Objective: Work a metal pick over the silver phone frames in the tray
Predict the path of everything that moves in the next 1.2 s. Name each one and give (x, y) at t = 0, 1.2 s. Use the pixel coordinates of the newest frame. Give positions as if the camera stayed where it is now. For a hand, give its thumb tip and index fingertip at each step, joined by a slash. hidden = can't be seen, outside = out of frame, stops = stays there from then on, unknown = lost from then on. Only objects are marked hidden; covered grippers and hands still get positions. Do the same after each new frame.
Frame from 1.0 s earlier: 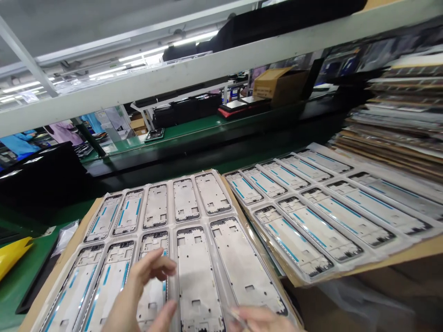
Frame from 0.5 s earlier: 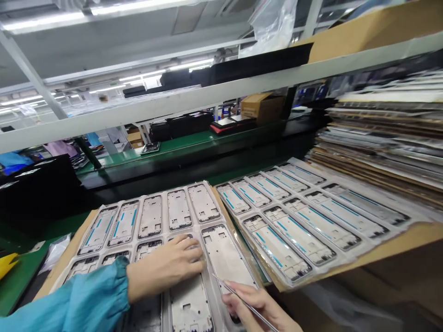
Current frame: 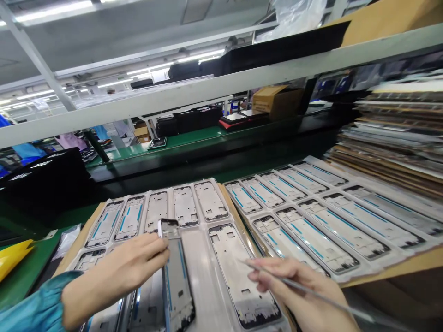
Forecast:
silver phone frame: (176, 275) (197, 272)
left hand: (161, 255)/(170, 264) (182, 262)/(187, 240)

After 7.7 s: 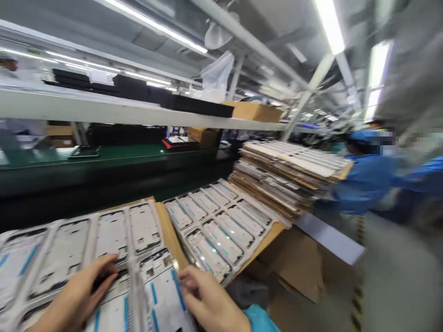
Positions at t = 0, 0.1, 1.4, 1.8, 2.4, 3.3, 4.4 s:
thin metal pick: (181, 277) (179, 279) (181, 287) (190, 252) (172, 252) (168, 274) (162, 275)
right hand: (183, 299)/(177, 289) (179, 296)/(179, 295) (178, 294)/(190, 308) (189, 265)/(180, 264) (151, 262)/(148, 264) (143, 278)/(151, 283) (136, 286)/(145, 287)

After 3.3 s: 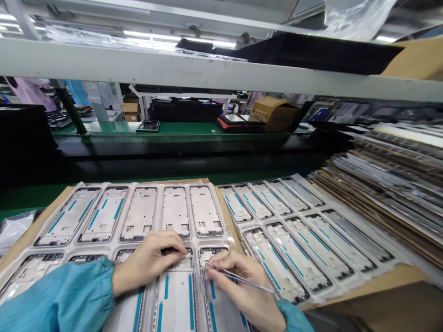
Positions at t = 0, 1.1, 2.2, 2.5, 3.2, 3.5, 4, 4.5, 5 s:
thin metal pick: (241, 279) (231, 275) (234, 273) (243, 252) (246, 250) (245, 250) (248, 250) (250, 253) (257, 264)
left hand: (183, 253)/(188, 260) (182, 255)/(186, 264) (184, 256)/(185, 259) (187, 278)/(201, 250) (183, 280)/(209, 252) (185, 281)/(211, 253) (209, 293)/(211, 254) (210, 293)/(211, 252) (204, 291)/(210, 253)
right hand: (209, 268)/(218, 277) (202, 271)/(211, 278) (210, 267)/(216, 276) (222, 255)/(228, 262) (224, 251)/(228, 260) (225, 251)/(229, 259) (227, 251)/(230, 259) (226, 252)/(230, 258) (228, 257)/(231, 264)

